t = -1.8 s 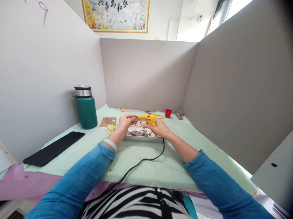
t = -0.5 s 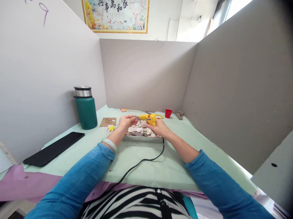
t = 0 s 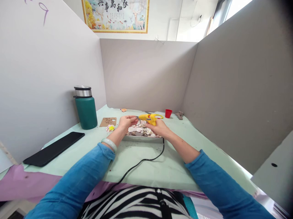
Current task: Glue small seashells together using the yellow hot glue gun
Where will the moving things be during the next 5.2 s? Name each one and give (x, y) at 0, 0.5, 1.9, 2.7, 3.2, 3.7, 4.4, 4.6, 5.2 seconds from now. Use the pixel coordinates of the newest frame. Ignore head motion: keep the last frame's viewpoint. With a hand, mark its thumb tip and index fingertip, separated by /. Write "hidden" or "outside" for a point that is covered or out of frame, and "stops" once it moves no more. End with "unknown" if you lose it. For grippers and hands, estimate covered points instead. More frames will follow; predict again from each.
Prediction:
yellow hot glue gun: (150, 118) (150, 117) (151, 118) (150, 118) (150, 118) (150, 118) (151, 118) (150, 118) (149, 127)
right hand: (146, 125)/(149, 127) (146, 124)/(150, 127) (146, 124)/(151, 127) (146, 124)/(150, 127) (146, 124)/(151, 127) (146, 125)/(150, 127) (146, 124)/(151, 128) (146, 125)/(150, 127) (148, 132)/(153, 127)

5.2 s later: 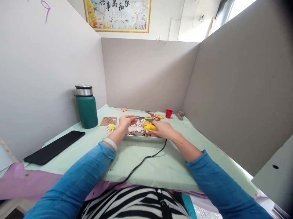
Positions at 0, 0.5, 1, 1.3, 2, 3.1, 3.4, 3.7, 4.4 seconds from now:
yellow hot glue gun: (149, 127) (153, 132) stops
tiny seashell piece: (136, 117) (135, 117) (135, 117) (135, 117) (139, 118) (141, 117) stops
left hand: (137, 117)/(134, 117) (135, 118)/(134, 116) (135, 117)/(133, 116) (135, 117)/(133, 116) (140, 118)/(138, 117) (142, 118)/(141, 117) (143, 118)/(141, 116) (144, 119)/(142, 117) (145, 121)/(143, 118)
right hand: (148, 132)/(153, 127) (146, 128)/(147, 128) (141, 130)/(141, 130) (140, 126)/(139, 126) (144, 120)/(145, 117) stops

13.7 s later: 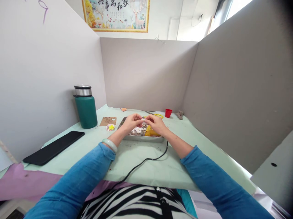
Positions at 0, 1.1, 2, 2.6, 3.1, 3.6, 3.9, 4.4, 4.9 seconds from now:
left hand: (146, 120)/(141, 119) (146, 120)/(142, 118) (145, 119)/(142, 118) (145, 121)/(147, 120) (145, 120)/(145, 122) (147, 122)/(147, 124) (146, 121)/(145, 125) stops

